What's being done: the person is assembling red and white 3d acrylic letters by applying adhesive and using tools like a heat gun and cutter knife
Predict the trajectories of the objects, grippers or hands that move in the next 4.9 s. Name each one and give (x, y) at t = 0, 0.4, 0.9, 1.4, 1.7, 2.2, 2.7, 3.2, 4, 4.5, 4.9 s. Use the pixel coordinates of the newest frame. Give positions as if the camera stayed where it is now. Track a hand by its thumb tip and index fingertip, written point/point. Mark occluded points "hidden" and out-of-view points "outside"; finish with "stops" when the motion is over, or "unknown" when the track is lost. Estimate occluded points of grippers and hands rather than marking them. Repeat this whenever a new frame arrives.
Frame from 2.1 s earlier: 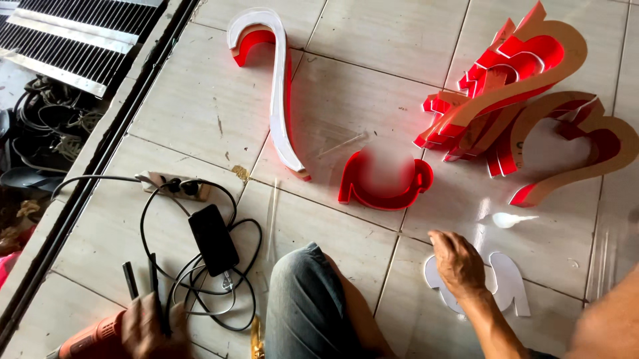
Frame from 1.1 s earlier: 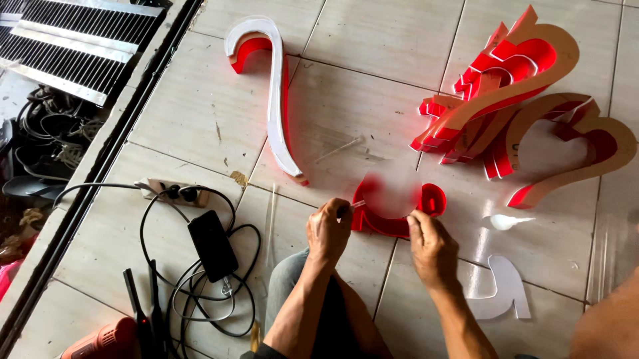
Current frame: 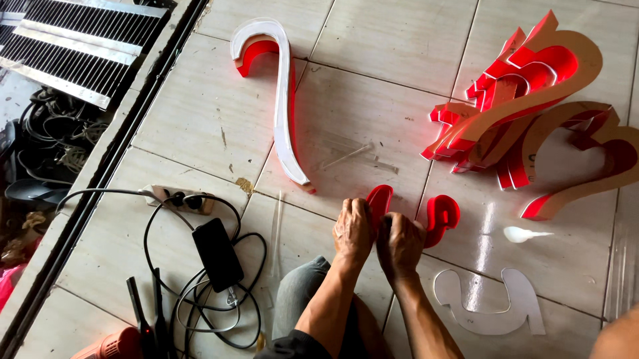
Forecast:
left hand: (368, 211)/(365, 212) (369, 206)/(365, 207) (370, 207)/(366, 201) (376, 208)/(375, 199) (374, 206)/(372, 198) (375, 206)/(371, 200) (375, 207)/(374, 197) (386, 214)/(385, 208) (378, 207)/(373, 188) (374, 205)/(374, 192) (390, 213)/(391, 203)
right hand: (381, 217)/(385, 219) (382, 215)/(388, 216) (385, 212)/(391, 213) (382, 215)/(383, 208) (393, 216)/(390, 209) (390, 214)/(388, 211) (391, 215)/(390, 214) (385, 213)/(395, 210) stops

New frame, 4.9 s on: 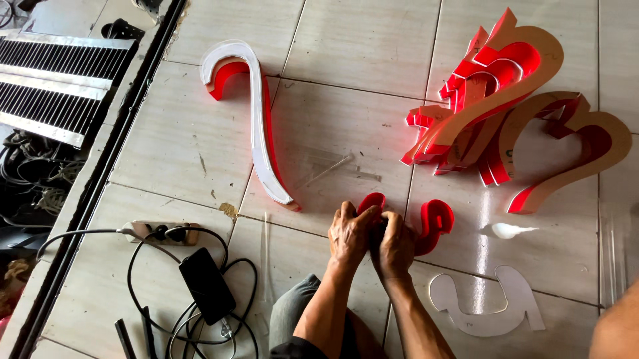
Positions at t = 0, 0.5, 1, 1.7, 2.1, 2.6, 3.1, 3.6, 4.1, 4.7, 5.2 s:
left hand: (377, 222)/(377, 211) (375, 221)/(361, 199) (363, 215)/(359, 198) (361, 214)/(358, 196) (362, 215)/(358, 196) (361, 215)/(359, 196) (361, 215)/(359, 196) (361, 215)/(361, 198) (375, 220)/(367, 201) (362, 214)/(358, 194) (363, 215)/(353, 190)

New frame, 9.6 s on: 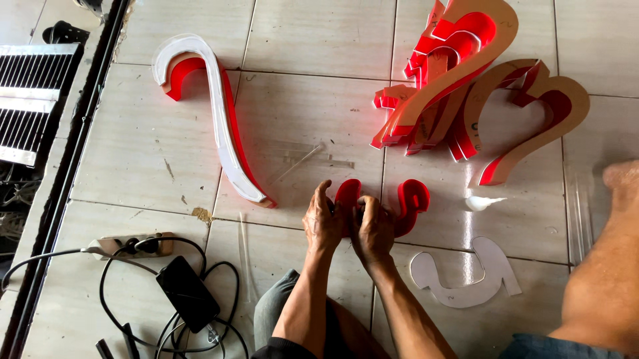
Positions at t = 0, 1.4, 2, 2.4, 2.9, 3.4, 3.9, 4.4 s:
small red U-shaped acrylic letter shell: (377, 213) (377, 214) (376, 215) (381, 228) stops
flat white U-shaped letter plate: (466, 295) (466, 295) (466, 295) (466, 295) (450, 299) (457, 306) (442, 307) (440, 305)
thin clear acrylic strip: hidden hidden hidden (447, 233) (442, 241) (439, 247) (410, 252) (411, 251)
left hand: (338, 204)/(328, 183) (340, 207)/(336, 189) (334, 204)/(330, 206) (421, 268)/(422, 249) (407, 311)/(411, 306) (412, 305)/(417, 285) (399, 329)/(408, 316) (395, 288)/(398, 278)
right hand: (354, 208)/(359, 202) (351, 208)/(358, 203) (349, 215)/(357, 206) (453, 260)/(458, 245) (478, 273)/(478, 268) (448, 274)/(464, 245) (428, 275)/(434, 251) (426, 271)/(432, 248)

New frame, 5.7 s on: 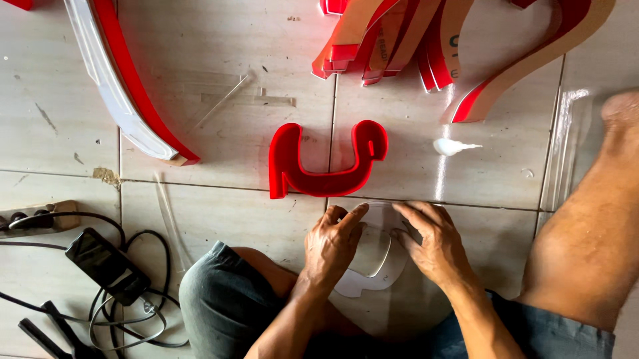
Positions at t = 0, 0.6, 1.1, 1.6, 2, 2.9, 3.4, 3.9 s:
thin clear acrylic strip: (377, 203) (379, 203) (364, 204) (362, 204) (367, 203) (384, 205) stops
small white glue bottle: (450, 147) (450, 147) (450, 147) (450, 147) (450, 147) (449, 146) (438, 232) (415, 229)
left hand: (361, 226)/(366, 209) (359, 226)/(365, 209) (345, 230)/(351, 215) (349, 228)/(355, 217) (368, 231)/(373, 205) (375, 226)/(379, 206) stops
right hand: (397, 232)/(393, 204) (400, 229)/(397, 202) (388, 229)/(387, 206) (387, 228)/(386, 205) (388, 229)/(387, 205) (431, 162)/(457, 138) (440, 246)/(435, 225) (420, 243)/(416, 224)

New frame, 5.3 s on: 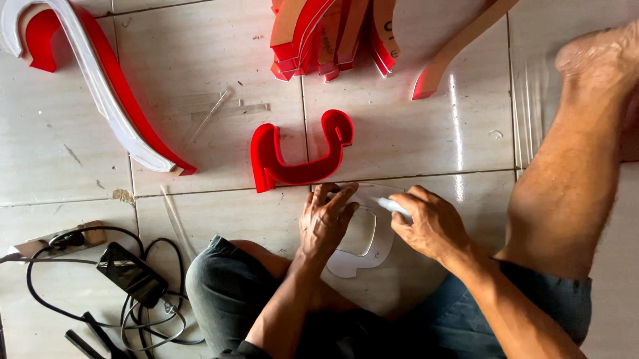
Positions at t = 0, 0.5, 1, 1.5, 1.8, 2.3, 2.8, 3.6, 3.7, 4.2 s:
small white glue bottle: (395, 206) (382, 203) (402, 205) (377, 202) (380, 196) (405, 196) (411, 198) (416, 148) stops
right hand: (397, 213)/(391, 200) (385, 211)/(382, 198) (401, 211)/(397, 199) (386, 212)/(383, 202) (389, 203)/(387, 198) (413, 201)/(417, 201) (419, 203)/(419, 198) (430, 177)/(435, 158) (403, 197)/(398, 177) (371, 206)/(368, 185)

